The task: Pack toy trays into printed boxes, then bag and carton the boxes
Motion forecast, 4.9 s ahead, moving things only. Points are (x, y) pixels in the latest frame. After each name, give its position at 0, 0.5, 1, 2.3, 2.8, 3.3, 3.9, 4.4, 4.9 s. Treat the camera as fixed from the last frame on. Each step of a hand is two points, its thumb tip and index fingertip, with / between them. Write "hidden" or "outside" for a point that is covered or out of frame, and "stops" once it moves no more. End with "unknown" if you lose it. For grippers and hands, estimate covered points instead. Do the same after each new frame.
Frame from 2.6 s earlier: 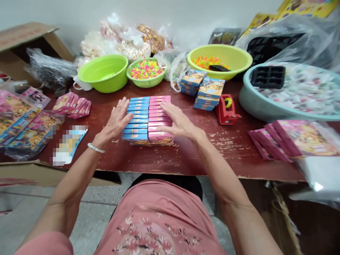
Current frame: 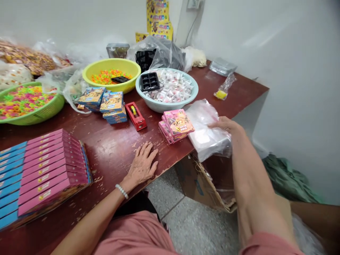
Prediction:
clear plastic bag: hidden hidden hidden (196, 62) (128, 109) (111, 154) (108, 166) (92, 153) (72, 137)
stack of clear plastic bags: (207, 129) (235, 116) (218, 98) (217, 104) stops
left hand: (155, 162)/(157, 151) (155, 163)/(159, 151) (155, 163)/(162, 151) (155, 163)/(161, 151) (130, 180)/(119, 171) (113, 178)/(113, 182) (109, 149)/(110, 145) (36, 139)/(58, 135) outside/(4, 118)
right hand: (209, 126)/(211, 125) (242, 109)/(248, 108) (221, 86)/(230, 82) (195, 58)/(194, 60) (129, 157)/(121, 162) (133, 179)/(122, 151) (137, 147)/(128, 129) (126, 138)/(118, 137) (111, 115)/(115, 115)

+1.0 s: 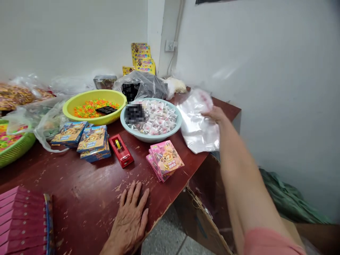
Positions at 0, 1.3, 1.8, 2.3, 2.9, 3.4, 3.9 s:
clear plastic bag: hidden (174, 97) (102, 156) (73, 230) (66, 251) (38, 242) (10, 219)
left hand: (141, 207)/(149, 190) (142, 207)/(148, 190) outside outside (63, 234)/(68, 223) outside outside
right hand: (200, 114)/(207, 110) (172, 94)/(172, 95) (101, 224)/(89, 236) outside/(83, 234) (112, 206)/(102, 182) (94, 205)/(85, 200) (76, 173)/(83, 168)

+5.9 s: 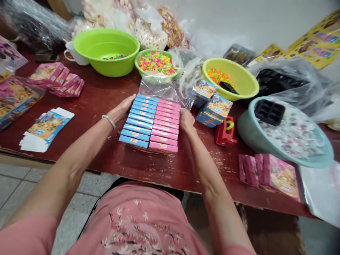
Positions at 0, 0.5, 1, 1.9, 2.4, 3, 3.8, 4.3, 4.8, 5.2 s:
display box of blue and pink toy boxes: (152, 124) (151, 147) (149, 186) (150, 187) (150, 182) (148, 184) (145, 167) (145, 162) (141, 159) (162, 140)
clear plastic bag: (166, 92) (159, 107) (151, 128) (146, 131) (145, 129) (144, 147) (143, 178) (140, 180) (151, 130) (171, 120)
right hand: (177, 114)/(176, 112) (179, 126)/(175, 128) (181, 147)/(180, 148) (176, 160)/(175, 155) (180, 148)/(189, 142) (190, 183)/(194, 187) outside (166, 216)/(174, 210) (231, 31)/(255, 42) (271, 73)/(282, 78)

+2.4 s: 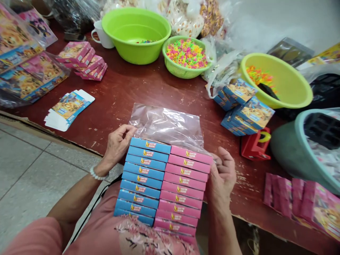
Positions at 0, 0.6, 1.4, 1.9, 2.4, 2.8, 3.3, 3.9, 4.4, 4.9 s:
display box of blue and pink toy boxes: (164, 186) (162, 187) (157, 167) (166, 166) (181, 172) (192, 145) (192, 145) (198, 149) (191, 164) (183, 147)
clear plastic bag: (167, 127) (167, 149) (158, 180) (165, 190) (190, 134) (206, 123) (215, 118) (225, 109) (199, 115) (191, 118)
left hand: (136, 129)/(136, 132) (101, 175)/(104, 178) outside (113, 216)/(114, 218) unknown
right hand: (207, 157)/(217, 151) (219, 203)/(222, 208) outside (190, 238)/(196, 230) unknown

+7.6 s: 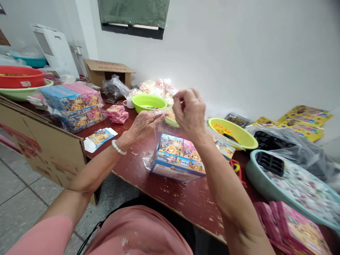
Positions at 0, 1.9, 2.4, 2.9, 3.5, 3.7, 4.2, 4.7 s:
clear plastic bag: (180, 143) hidden (167, 142) (179, 143) (180, 145) (182, 148) (182, 154) (181, 155)
right hand: (174, 101)/(169, 103) outside (180, 159)/(179, 145) (193, 114)/(192, 111) (189, 154)/(186, 159) (187, 166)/(182, 170) (180, 168)/(176, 170) (179, 167)/(176, 169)

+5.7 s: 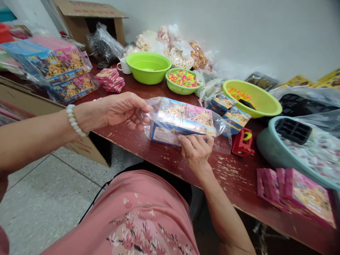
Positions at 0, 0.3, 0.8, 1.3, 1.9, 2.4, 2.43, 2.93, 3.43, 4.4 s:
clear plastic bag: (185, 123) (184, 123) (182, 122) (183, 122) (183, 122) (185, 121) (185, 121) (184, 120) (175, 118) (176, 117)
left hand: (154, 112)/(150, 118) (142, 128)/(136, 131) (127, 92)/(133, 84) (172, 131)/(177, 114) (169, 131)/(178, 115) (168, 129)/(181, 116) (168, 129)/(181, 116) (168, 129)/(182, 117) (149, 124)/(148, 119) (163, 113)/(162, 112)
right hand: (182, 137)/(178, 139) (182, 137)/(178, 138) (181, 137)/(177, 137) (181, 145)/(180, 144) (214, 150)/(215, 154) (202, 133)/(205, 132) (200, 131)/(203, 130) (210, 115)/(215, 102) (185, 119)/(189, 102) (184, 117)/(191, 103)

